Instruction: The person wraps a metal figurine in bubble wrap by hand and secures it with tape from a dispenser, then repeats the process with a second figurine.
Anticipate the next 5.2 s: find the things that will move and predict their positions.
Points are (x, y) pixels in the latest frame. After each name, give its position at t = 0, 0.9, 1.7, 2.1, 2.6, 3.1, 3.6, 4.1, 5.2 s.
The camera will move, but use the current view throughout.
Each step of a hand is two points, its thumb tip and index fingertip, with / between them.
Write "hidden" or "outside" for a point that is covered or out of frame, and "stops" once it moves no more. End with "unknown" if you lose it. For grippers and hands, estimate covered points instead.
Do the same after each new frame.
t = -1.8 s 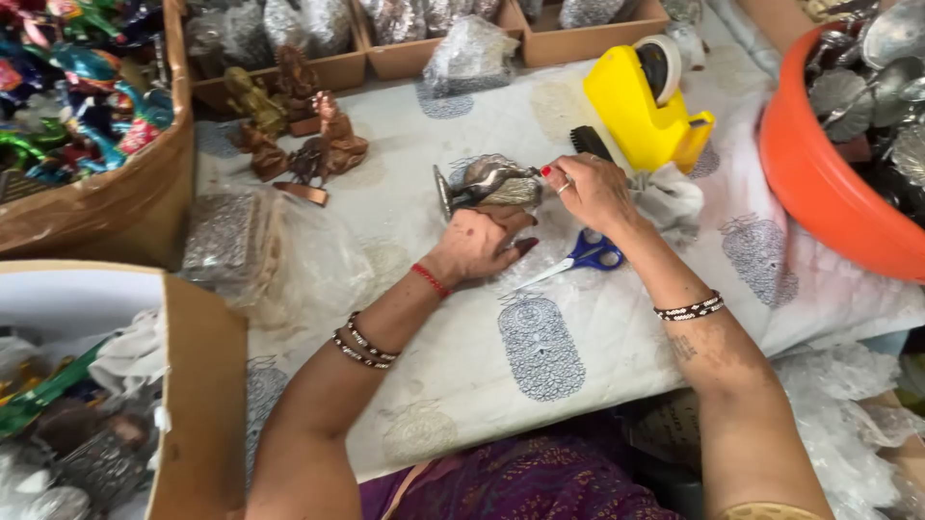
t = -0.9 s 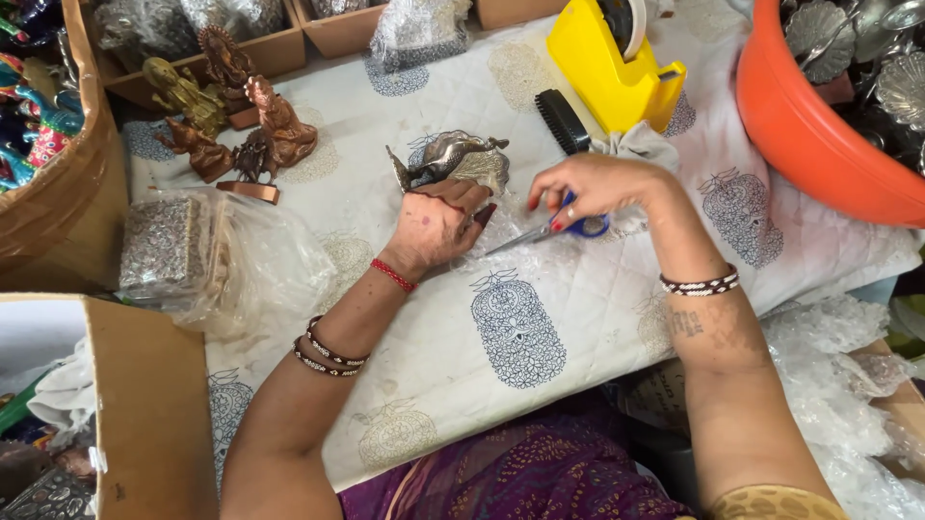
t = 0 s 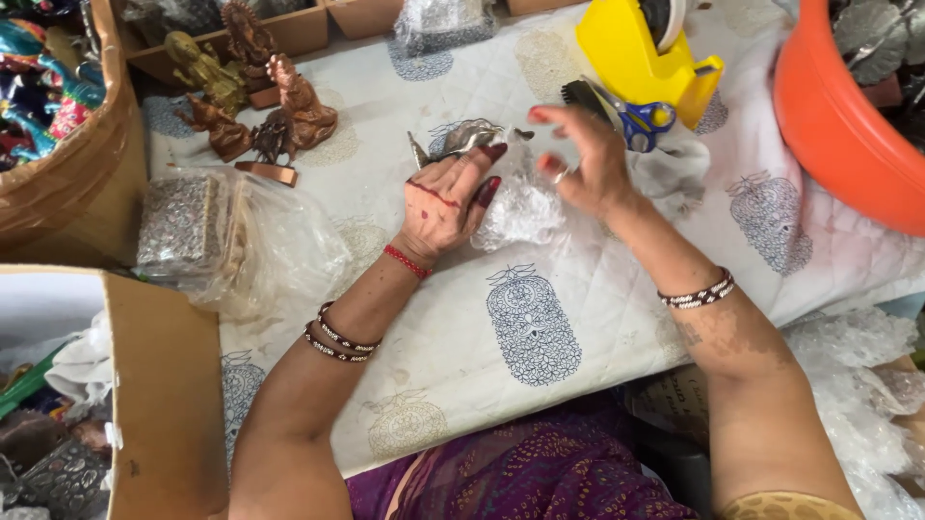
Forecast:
clear bubble wrap sheet: (520, 207) (529, 185) (549, 199) (535, 213) (464, 195) (510, 198) (507, 200) (530, 153) (487, 164)
left hand: (495, 180)/(497, 147) (476, 202)/(515, 170) (543, 225)/(516, 163) (501, 171)/(512, 152) (418, 97)/(422, 118) (485, 156)/(466, 136) (491, 177)/(490, 119) (458, 172)/(464, 85) (444, 154)/(411, 71)
right hand: (534, 148)/(540, 108) (552, 155)/(539, 113) (553, 131)/(550, 137) (595, 90)/(596, 97) (571, 202)/(511, 123) (530, 147)/(522, 133) (533, 169)/(541, 103) (618, 74)/(610, 65) (517, 148)/(536, 90)

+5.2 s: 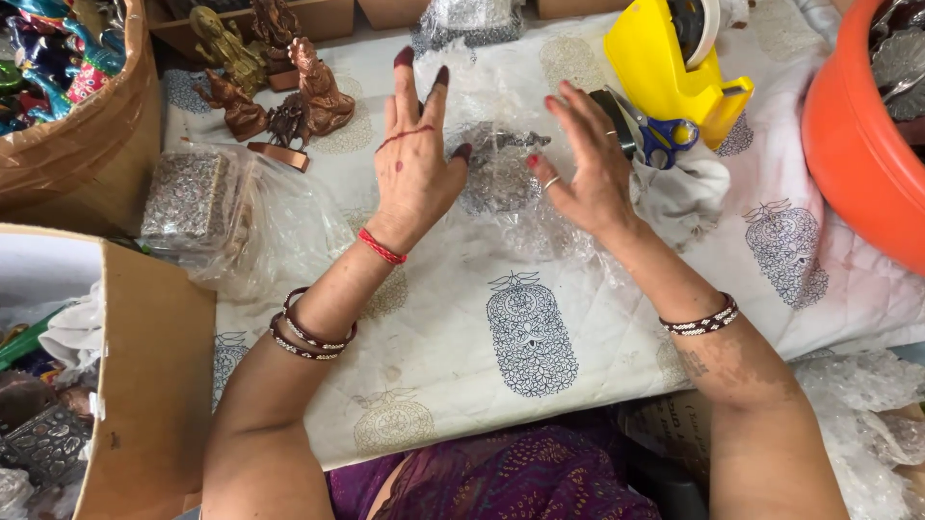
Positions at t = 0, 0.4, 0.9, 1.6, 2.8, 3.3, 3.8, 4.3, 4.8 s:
clear bubble wrap sheet: (506, 166) (507, 157) (518, 164) (499, 159) (480, 160) (477, 161) (487, 150) stops
left hand: (464, 153)/(438, 67) (477, 179)/(469, 114) (481, 180)/(469, 105) (472, 183)/(480, 117) (491, 273)/(474, 271) (478, 239)/(481, 223) (466, 225)/(476, 205) (474, 228)/(479, 213) (471, 213)/(472, 195)
right hand: (537, 152)/(562, 96) (535, 167)/(535, 117) (571, 145)/(567, 124) (521, 183)/(525, 118) (537, 169)/(508, 143) (520, 168)/(507, 139) (514, 205)/(505, 192) (515, 206)/(505, 195) (512, 208)/(508, 203)

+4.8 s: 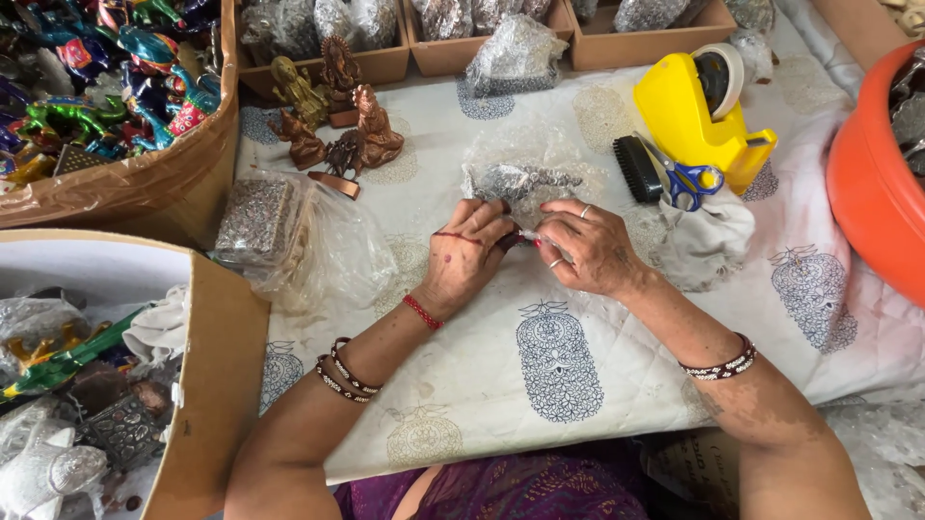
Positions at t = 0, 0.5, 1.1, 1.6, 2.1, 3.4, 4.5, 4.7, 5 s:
clear bubble wrap sheet: (528, 183) (529, 188) (530, 194) (532, 197) (535, 201) (538, 205) (531, 184) stops
left hand: (508, 241)/(510, 224) (514, 248)/(515, 226) (508, 243)/(508, 224) (513, 239)/(511, 229) (505, 240)/(510, 229) (510, 244)/(508, 234) (505, 248)/(509, 210) (516, 256)/(517, 230) (524, 277)/(535, 240)
right hand: (547, 238)/(545, 233) (543, 239)/(545, 231) (539, 235)/(536, 220) (539, 228)/(548, 222) (576, 197)/(582, 197) (621, 226)/(635, 217) (497, 304)/(499, 261) (500, 302)/(510, 275) (505, 294)/(510, 275)

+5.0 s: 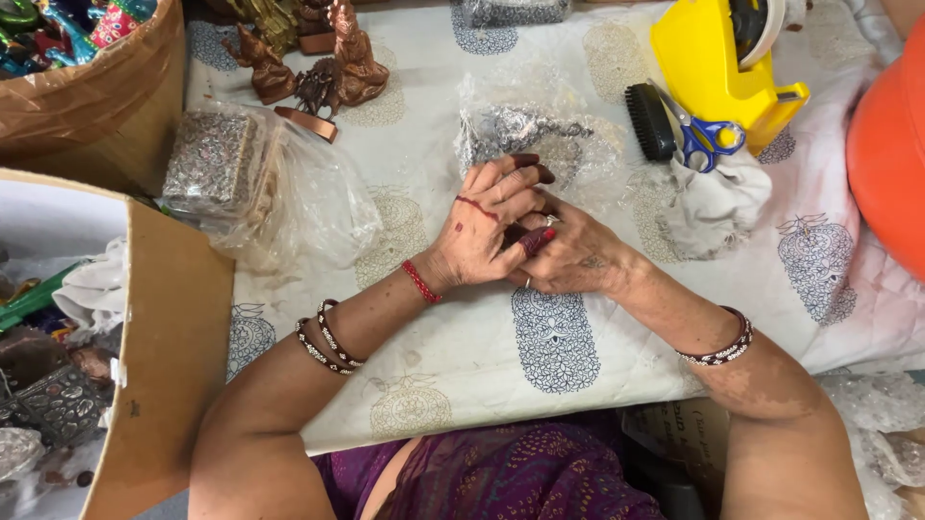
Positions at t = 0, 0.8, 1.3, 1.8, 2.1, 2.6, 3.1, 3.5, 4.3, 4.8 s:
silver metal figurine: (525, 139) (525, 139) (525, 139) (544, 148) (546, 152) (544, 156) (548, 157) (549, 158) (531, 164) (526, 184)
clear bubble wrap sheet: (536, 136) (536, 136) (556, 155) (550, 145) (552, 150) (555, 155) (554, 156) (556, 157) (539, 161) (531, 176)
left hand: (528, 244)/(543, 203) (526, 206)/(534, 169) (582, 174)/(607, 95) (523, 179)/(532, 103) (525, 203)/(526, 112) (516, 202)/(521, 118) (512, 198)/(516, 121) (514, 194)/(517, 127) (476, 209)/(490, 126) (459, 173)/(501, 126)
right hand: (506, 261)/(512, 240) (579, 151)/(609, 93) (568, 176)/(583, 115) (558, 179)/(577, 113) (557, 193)/(574, 114) (650, 163)/(635, 117) (554, 203)/(582, 104) (560, 195)/(579, 118) (550, 195)/(558, 140) (549, 207)/(552, 146)

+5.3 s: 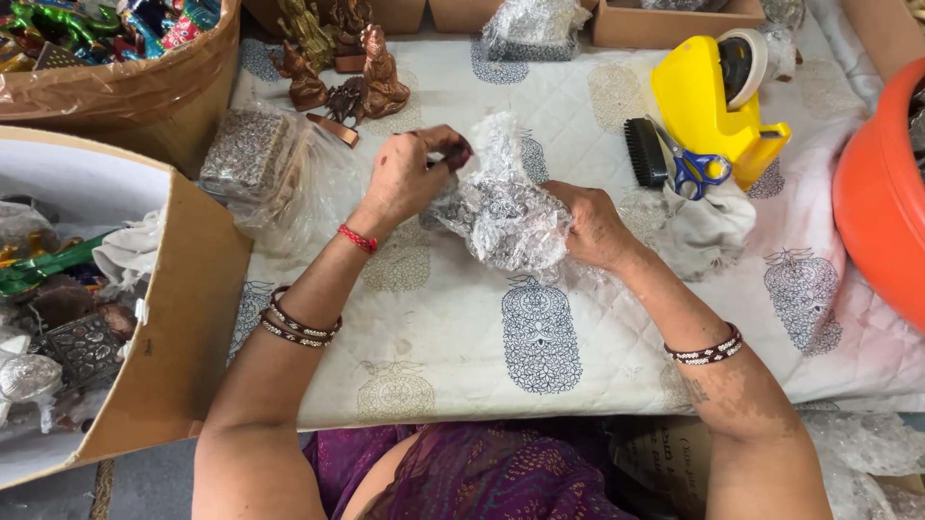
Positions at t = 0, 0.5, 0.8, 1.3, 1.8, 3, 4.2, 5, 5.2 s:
clear bubble wrap sheet: (502, 202) (501, 206) (500, 213) (507, 234) (517, 254) (519, 293) stops
left hand: (459, 161)/(465, 153) (437, 148)/(450, 124) (426, 160)/(442, 116) (441, 168)/(457, 128) (423, 199)/(432, 175) (454, 307)/(448, 273) (306, 295)/(311, 282) (309, 282)/(295, 276) (291, 274)/(291, 257)
right hand: (532, 228)/(529, 192) (537, 225)/(525, 197) (539, 223)/(527, 193) (560, 232)/(534, 197) (545, 229)/(524, 193) (569, 215)/(525, 190) stops

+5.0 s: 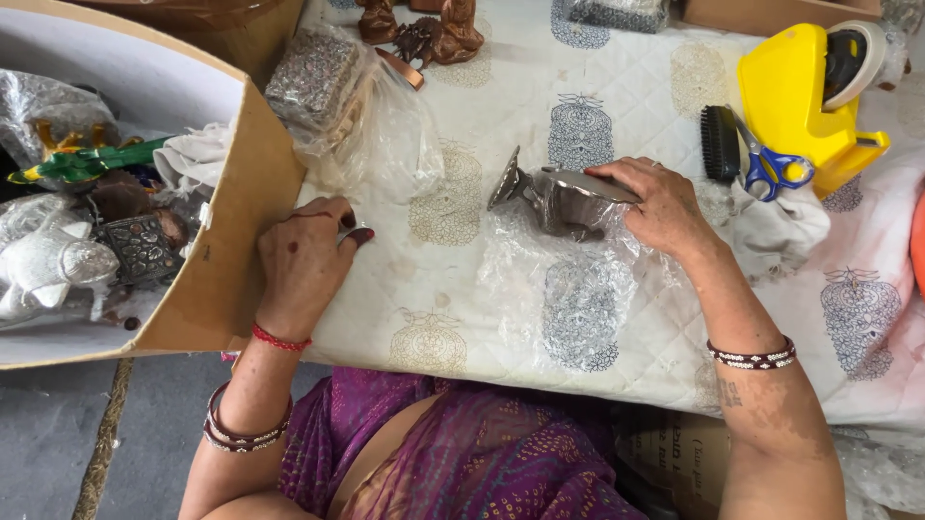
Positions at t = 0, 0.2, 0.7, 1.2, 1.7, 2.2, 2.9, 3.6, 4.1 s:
silver metal figurine: (568, 199) (570, 200) (567, 203) (576, 202) (566, 214) (565, 221) (556, 219) (556, 219) (572, 217)
clear bubble wrap sheet: (561, 277) (561, 277) (561, 277) (583, 273) (587, 209) (589, 229) (593, 223) (598, 225) (607, 230)
left hand: (359, 232)/(346, 225) (343, 222)/(346, 205) (467, 303)/(535, 271) (551, 272)/(568, 251) (602, 156)/(572, 150) (593, 190)/(587, 177) (568, 194)/(579, 185) (580, 206)/(576, 193) (586, 219)/(620, 206)
right hand: (635, 209)/(591, 175) (633, 209)/(592, 175) (632, 208)/(593, 175) (619, 208)/(594, 176) (597, 212)/(605, 189) (592, 214)/(606, 192) (590, 223)/(598, 199) (591, 224)/(591, 190) (593, 217)/(602, 192)

